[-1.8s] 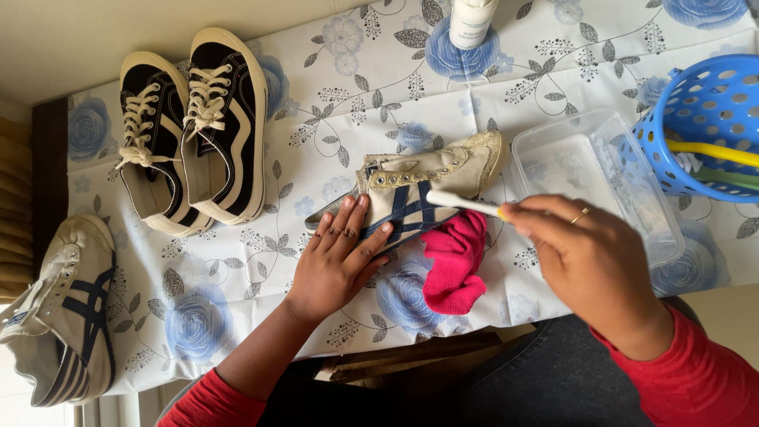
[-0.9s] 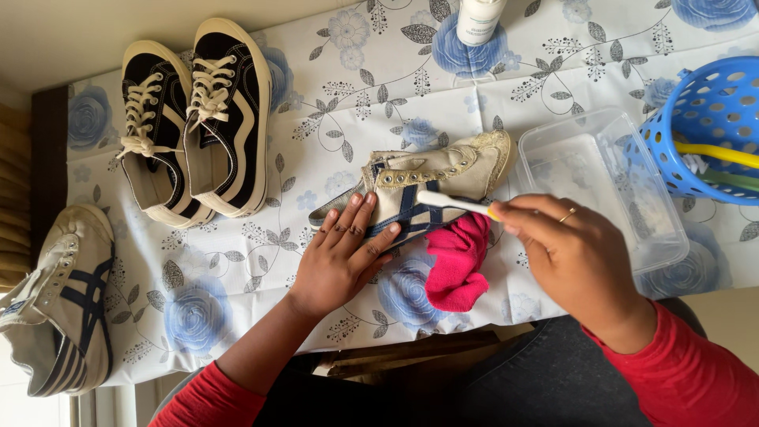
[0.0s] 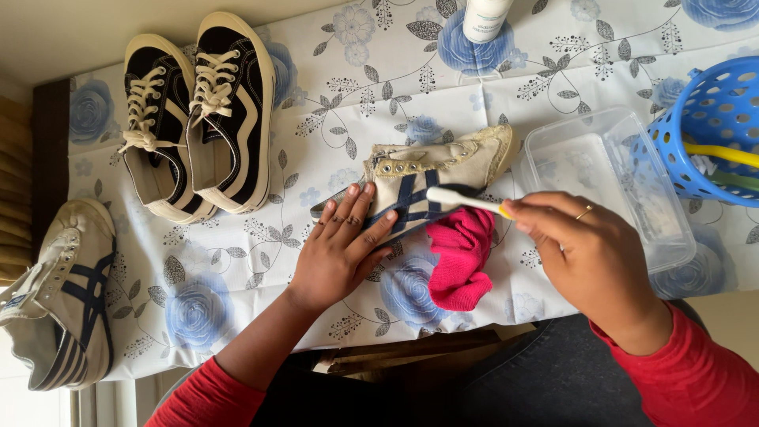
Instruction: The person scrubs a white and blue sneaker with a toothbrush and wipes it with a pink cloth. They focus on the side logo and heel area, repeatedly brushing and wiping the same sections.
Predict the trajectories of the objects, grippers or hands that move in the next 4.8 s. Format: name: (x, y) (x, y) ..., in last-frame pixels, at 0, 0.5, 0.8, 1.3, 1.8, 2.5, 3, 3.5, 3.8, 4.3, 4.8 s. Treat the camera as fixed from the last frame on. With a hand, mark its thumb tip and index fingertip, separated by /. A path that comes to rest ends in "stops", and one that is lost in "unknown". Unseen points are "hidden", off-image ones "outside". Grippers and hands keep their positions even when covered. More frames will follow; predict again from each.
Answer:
yellow and white toothbrush: (510, 211) (501, 214) (501, 214) (501, 220) (503, 212) (618, 196) (589, 217) (609, 211) stops
pink cloth: (460, 257) (460, 257) (460, 257) (460, 257) (460, 257) (460, 257) (460, 257) (460, 257) (459, 254) (475, 242) (458, 225)
left hand: (390, 247)/(394, 214) (383, 242)/(384, 203) (385, 243)/(385, 206) (384, 245)/(387, 207) (384, 247)/(389, 212) (367, 251)/(369, 211) (376, 244)/(377, 207) (378, 246)/(379, 211) (379, 246)/(380, 210) (383, 246)/(385, 209) (384, 247)/(387, 215)
right hand: (530, 220)/(509, 208) (518, 222)/(500, 212) (520, 221)/(500, 215) (524, 225)/(500, 219) (524, 217)/(501, 209) (673, 222)/(628, 183) (632, 239)/(614, 243) (515, 276)/(495, 258) (477, 284)/(485, 264) (506, 268)/(495, 266) (478, 228)/(476, 188)

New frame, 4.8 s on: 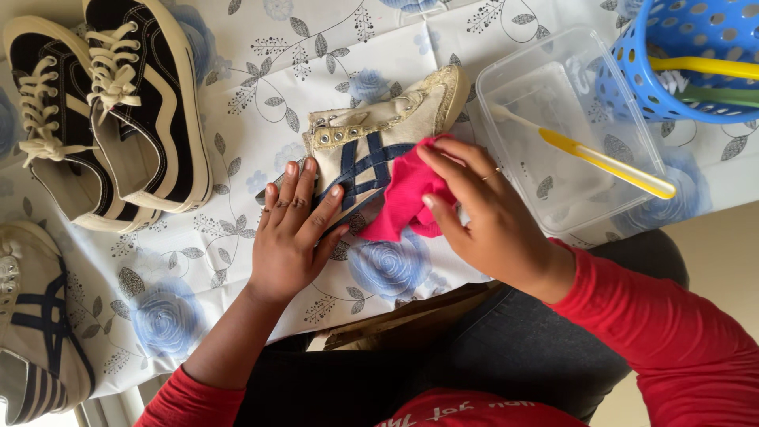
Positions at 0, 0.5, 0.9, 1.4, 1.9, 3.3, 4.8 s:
white sneaker with blue stripes: (368, 149) (368, 154) (368, 153) (361, 158) (360, 160) (378, 161) (376, 170)
pink cloth: (412, 192) (409, 196) (409, 194) (396, 196) (382, 202) (409, 210) (404, 223)
left hand: (344, 224)/(338, 191) (353, 230)/(353, 199) (354, 227)/(356, 195) (354, 218)/(288, 170) (357, 225)/(292, 192) (361, 233)/(340, 190) (373, 237)/(337, 190)
right hand: (432, 194)/(422, 149) (416, 177)/(397, 166) (414, 187)/(392, 176) (404, 193)/(379, 187) (380, 206)/(364, 203) (349, 240)/(335, 241) (447, 226)/(421, 219)

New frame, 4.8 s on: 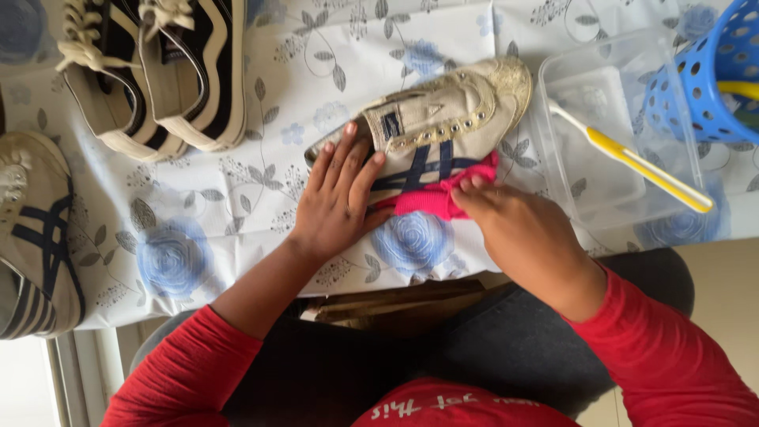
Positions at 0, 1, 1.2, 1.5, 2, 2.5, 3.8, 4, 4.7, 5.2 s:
white sneaker with blue stripes: (422, 140) (422, 129) (423, 129) (423, 131) (425, 126) (398, 126) (376, 120) (381, 124) (405, 122) (416, 124)
pink cloth: (444, 196) (479, 174) (479, 174) (444, 189) (484, 161) stops
left hand: (402, 209)/(382, 151) (373, 224)/(379, 176) (375, 209)/(385, 173) (378, 201)/(374, 159) (384, 202)/(353, 202) (387, 235)/(366, 206) (405, 220)/(401, 215) (419, 228)/(427, 187) (402, 207)/(422, 196) (414, 230)/(430, 196)
right hand: (481, 208)/(456, 197) (388, 185)/(389, 183) (403, 204)/(410, 205) (434, 212)/(433, 210) (417, 208)/(428, 156) (405, 216)/(401, 159) (420, 186)/(425, 181) (448, 183)/(437, 178) (607, 172)/(608, 137) (652, 166)/(636, 138)

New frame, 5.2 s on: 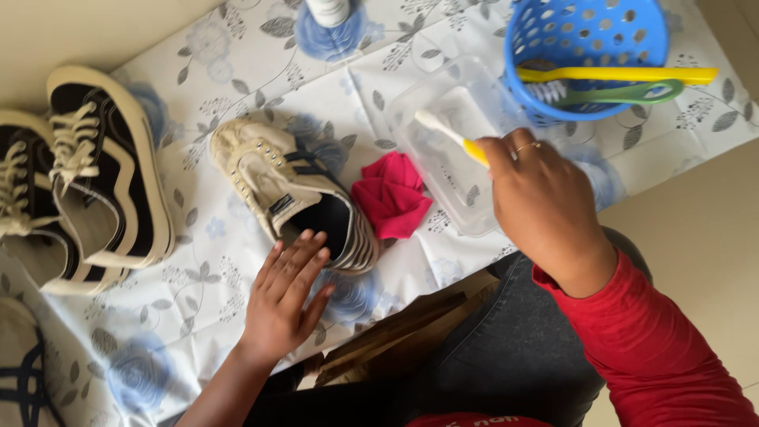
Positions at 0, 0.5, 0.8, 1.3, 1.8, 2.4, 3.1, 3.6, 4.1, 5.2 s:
white sneaker with blue stripes: (296, 193) (304, 190) (305, 189) (299, 189) (297, 190) (293, 185) (278, 196) stops
yellow and white toothbrush: (485, 158) (488, 174) (488, 167) (480, 168) (478, 167) (487, 145) (397, 243) (403, 247) (393, 251) (390, 249)
left hand: (330, 284)/(328, 252) (351, 284)/(341, 242) (354, 282)/(349, 246) (355, 279)/(353, 246) (354, 279)/(352, 245) (357, 276)/(360, 246) (311, 279)/(317, 284) (326, 276)/(326, 266) (323, 274)/(317, 277) (329, 284)/(325, 276)
right hand: (511, 165)/(487, 146) (512, 188)/(486, 160) (507, 187)/(486, 159) (496, 189)/(475, 153) (493, 185)/(474, 153) (498, 157)/(486, 128) (407, 257)/(386, 229) (410, 258)/(392, 232) (406, 263)/(382, 239) (414, 259)/(381, 236)

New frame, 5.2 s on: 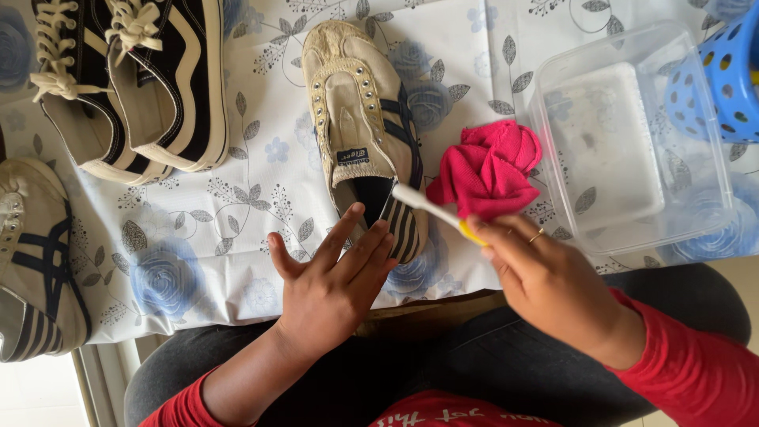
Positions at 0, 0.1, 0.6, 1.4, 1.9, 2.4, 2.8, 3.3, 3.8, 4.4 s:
yellow and white toothbrush: (478, 236) (477, 236) (477, 229) (464, 238) (458, 240) (472, 228) (460, 244) (468, 237) (470, 231) (468, 225)
right hand: (496, 252)/(470, 218) (492, 253)/(468, 218) (496, 245)/(469, 213) (485, 259)/(458, 225) (486, 260)/(453, 229) (491, 246)/(463, 213) (488, 263)/(456, 237) (491, 254)/(466, 225) (500, 246)/(467, 220) (502, 242)/(462, 215)

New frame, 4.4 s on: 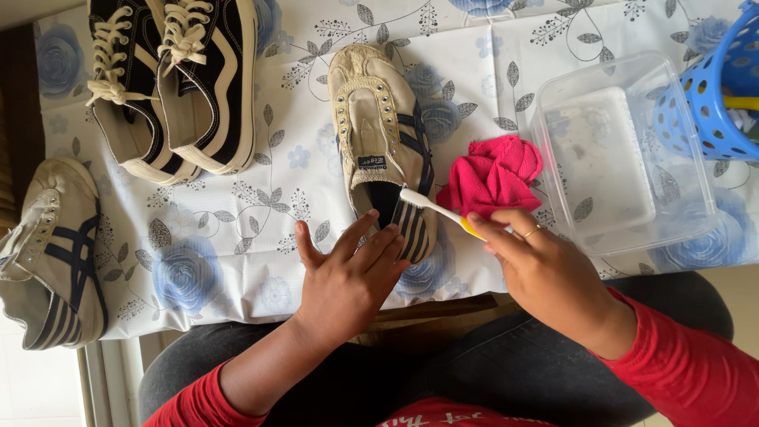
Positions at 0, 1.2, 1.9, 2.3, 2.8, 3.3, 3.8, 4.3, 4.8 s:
yellow and white toothbrush: (477, 229) (480, 233) (475, 241) (481, 241) (479, 254) (472, 248) (479, 231) (482, 243) (486, 248)
left hand: (405, 257)/(398, 241) (400, 271)/(398, 239) (395, 279)/(395, 244) (395, 276)/(395, 243) (393, 280)/(391, 248) (392, 281)/(390, 247) (392, 276)/(389, 245) (385, 270)/(401, 261) (398, 276)/(396, 245)
right hand: (509, 246)/(472, 218) (490, 249)/(468, 221) (487, 256)/(462, 230) (490, 258)/(472, 232) (488, 273)/(468, 242) (483, 265)/(463, 238) (489, 249)/(468, 220) (495, 262)/(471, 231) (497, 266)/(473, 235)

